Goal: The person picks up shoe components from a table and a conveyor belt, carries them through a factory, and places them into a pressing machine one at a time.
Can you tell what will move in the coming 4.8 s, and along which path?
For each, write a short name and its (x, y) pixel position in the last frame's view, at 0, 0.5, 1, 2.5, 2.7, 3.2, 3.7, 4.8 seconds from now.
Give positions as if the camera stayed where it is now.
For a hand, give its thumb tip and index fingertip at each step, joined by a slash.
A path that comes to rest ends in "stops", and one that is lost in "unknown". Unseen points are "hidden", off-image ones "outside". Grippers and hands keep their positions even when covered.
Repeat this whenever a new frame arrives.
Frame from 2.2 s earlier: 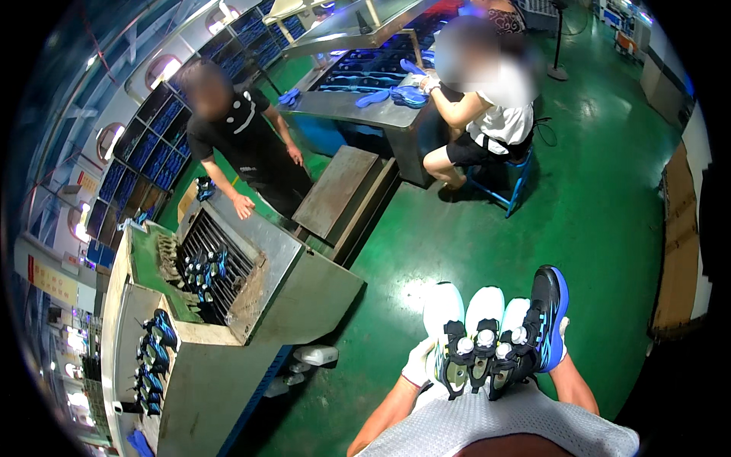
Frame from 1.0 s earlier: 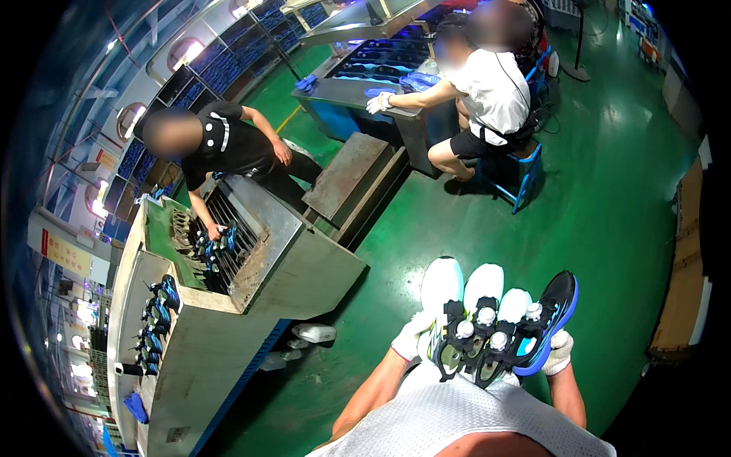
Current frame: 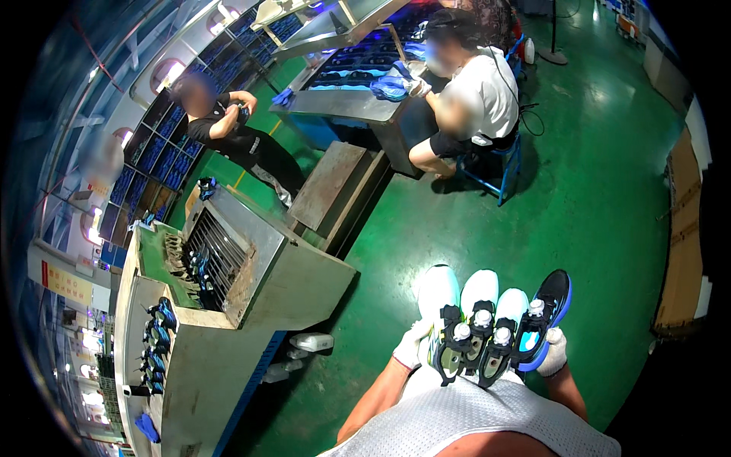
bunch of four sneakers (three mint, one black and blue): (490, 324) (478, 324) (478, 326) (469, 338) (486, 337) (541, 323) (591, 261) (600, 236)
left hand: (423, 324)/(436, 319) (415, 320)/(426, 315) (411, 310)/(429, 306) (416, 333)/(439, 328) (430, 332)/(450, 327) (481, 311)/(494, 311) (534, 228)/(547, 237) (553, 257)/(563, 250)
right hand: (547, 333)/(531, 312) (535, 329)/(518, 311) (536, 335)/(519, 319) (528, 312)/(507, 308) (544, 316)/(525, 313) (589, 327)/(577, 320) (635, 283)/(621, 273) (625, 200)/(614, 202)

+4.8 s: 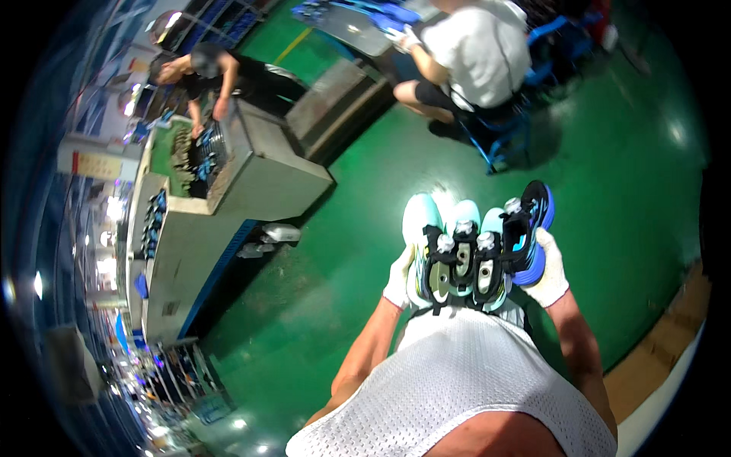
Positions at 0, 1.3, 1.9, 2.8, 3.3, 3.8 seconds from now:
bunch of four sneakers (three mint, one black and blue): (475, 251) (407, 241) (424, 245) (265, 228) (200, 185) (124, 168)
left hand: (404, 241)/(427, 239) (345, 261)/(361, 248) (362, 256)/(384, 243) (246, 254)/(258, 242) (190, 222)/(196, 213) (113, 193)/(118, 183)
right hand: (538, 229)/(518, 222) (463, 187)/(441, 191) (474, 182)/(451, 189) (268, 177)/(266, 190) (208, 142)/(208, 149) (124, 141)/(122, 148)

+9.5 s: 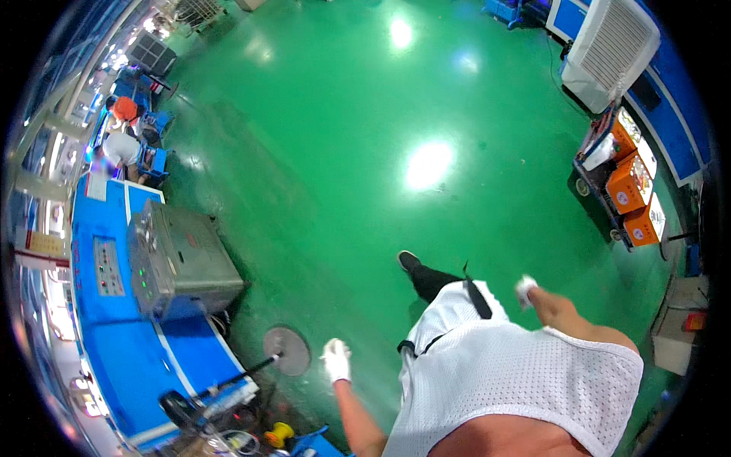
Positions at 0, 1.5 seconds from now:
left hand: (335, 337)/(338, 334) (206, 122)/(207, 128)
right hand: (508, 286)/(512, 284) (235, 53)/(238, 54)

